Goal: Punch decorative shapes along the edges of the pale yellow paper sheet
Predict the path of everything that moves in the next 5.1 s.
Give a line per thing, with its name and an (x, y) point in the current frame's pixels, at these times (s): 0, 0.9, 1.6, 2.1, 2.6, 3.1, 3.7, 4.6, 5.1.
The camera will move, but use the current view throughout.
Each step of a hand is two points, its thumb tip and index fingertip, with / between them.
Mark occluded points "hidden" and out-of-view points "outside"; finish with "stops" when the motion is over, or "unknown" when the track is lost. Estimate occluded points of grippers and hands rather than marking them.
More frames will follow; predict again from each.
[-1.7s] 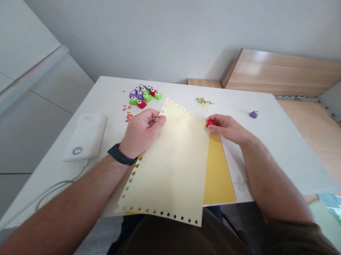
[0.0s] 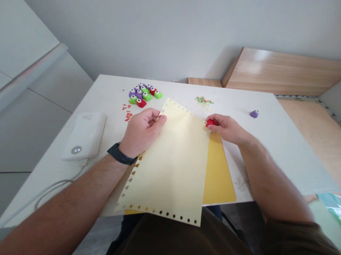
red craft punch: (210, 123) (208, 122) (208, 122) (211, 118) (212, 116) stops
right hand: (208, 127)/(207, 126) (206, 127)/(206, 126) (206, 127)/(205, 125) (209, 118)/(208, 117) (212, 112)/(210, 114) (211, 114)/(210, 115) (211, 115)/(210, 117) (212, 113)/(211, 116) (213, 111)/(212, 114)

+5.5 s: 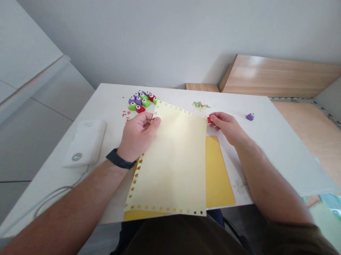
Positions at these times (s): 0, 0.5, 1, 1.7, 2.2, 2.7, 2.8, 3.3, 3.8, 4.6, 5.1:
pale yellow paper sheet: (172, 158) (176, 155) (178, 156) (178, 158) stops
right hand: (209, 116)/(209, 118) (211, 114)/(209, 118) (214, 111)/(211, 116) (210, 115)/(209, 116) (213, 113)/(210, 115) (210, 115)/(209, 117) (211, 115)/(210, 117) (212, 114)/(211, 117) (212, 114)/(210, 117) (212, 114)/(211, 117) (214, 113)/(214, 113)

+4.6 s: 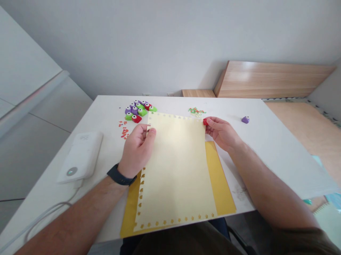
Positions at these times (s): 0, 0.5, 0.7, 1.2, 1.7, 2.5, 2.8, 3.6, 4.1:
pale yellow paper sheet: (175, 168) (175, 168) (175, 169) (176, 174) (177, 182) (180, 190) (178, 188) (178, 184) (177, 185)
red craft punch: (206, 122) (210, 120) (226, 118) (240, 119) stops
red craft punch: (137, 118) (137, 118) (137, 118) (137, 118) (137, 118) (135, 117) (154, 107) (204, 128) (208, 124)
left hand: (155, 130)/(154, 134) (156, 130)/(154, 134) (157, 130)/(155, 134) (158, 132)/(158, 136) (159, 132)/(159, 136) (163, 137)/(165, 139) (163, 136)/(164, 139) (165, 135)/(163, 140) (166, 139)/(164, 143)
right hand: (207, 120)/(206, 123) (209, 119)/(210, 119) (220, 119)/(222, 118) (238, 119)/(241, 119) (201, 113)/(203, 108) (135, 118)/(136, 116) (154, 108)/(158, 104) (204, 128)/(203, 123) (207, 126)/(207, 122)

